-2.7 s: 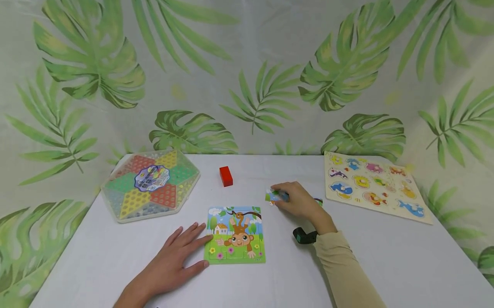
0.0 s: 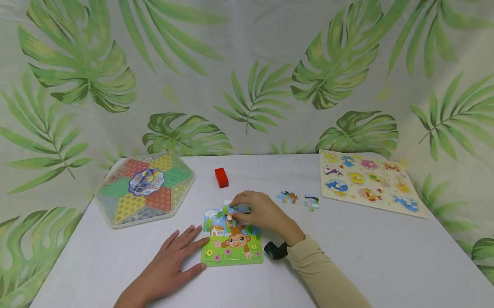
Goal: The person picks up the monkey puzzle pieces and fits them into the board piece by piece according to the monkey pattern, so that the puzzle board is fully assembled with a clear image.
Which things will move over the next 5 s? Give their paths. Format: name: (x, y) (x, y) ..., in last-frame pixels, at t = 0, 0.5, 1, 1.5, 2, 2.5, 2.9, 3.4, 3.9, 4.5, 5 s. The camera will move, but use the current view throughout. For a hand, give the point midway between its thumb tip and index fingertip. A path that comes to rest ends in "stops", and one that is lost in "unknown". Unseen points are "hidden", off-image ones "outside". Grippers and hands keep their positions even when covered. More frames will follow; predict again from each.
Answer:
puzzle piece with tree and house roof: (232, 210) (221, 219) (216, 223) stops
right hand: (235, 211) (226, 218) (222, 222) (221, 222) (222, 223) (223, 223) (229, 219) (242, 211) (256, 205) (276, 196) (289, 193)

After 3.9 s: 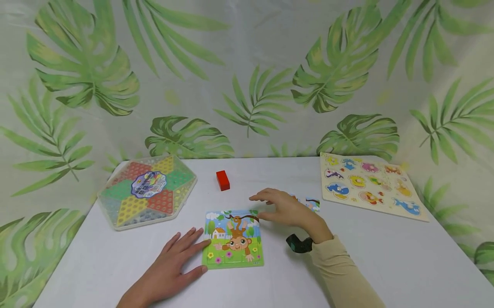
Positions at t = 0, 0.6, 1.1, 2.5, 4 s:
puzzle piece with monkey tail: (293, 198) (293, 198) (293, 198) (287, 197) (250, 211)
right hand: (257, 207) (277, 198) (290, 196) (293, 199) (257, 211)

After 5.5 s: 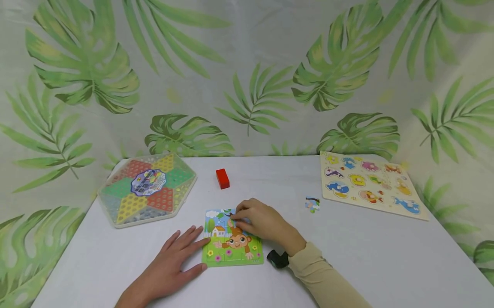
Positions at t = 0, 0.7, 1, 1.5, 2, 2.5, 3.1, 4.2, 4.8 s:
right hand: (237, 222) (238, 221) (246, 214) (256, 208) (265, 203) (277, 199) (289, 195) (309, 195) (313, 200)

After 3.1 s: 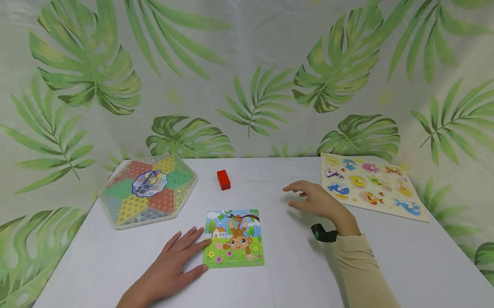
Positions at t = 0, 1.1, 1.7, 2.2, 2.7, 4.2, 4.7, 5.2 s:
puzzle piece with dark branch and sky: (313, 205) (313, 205) (313, 204) (313, 205) (312, 205) (296, 206) (287, 209) (277, 210)
right hand: (290, 197) (310, 196) (314, 201) (313, 205) (312, 203) (298, 203) (288, 207) (278, 207)

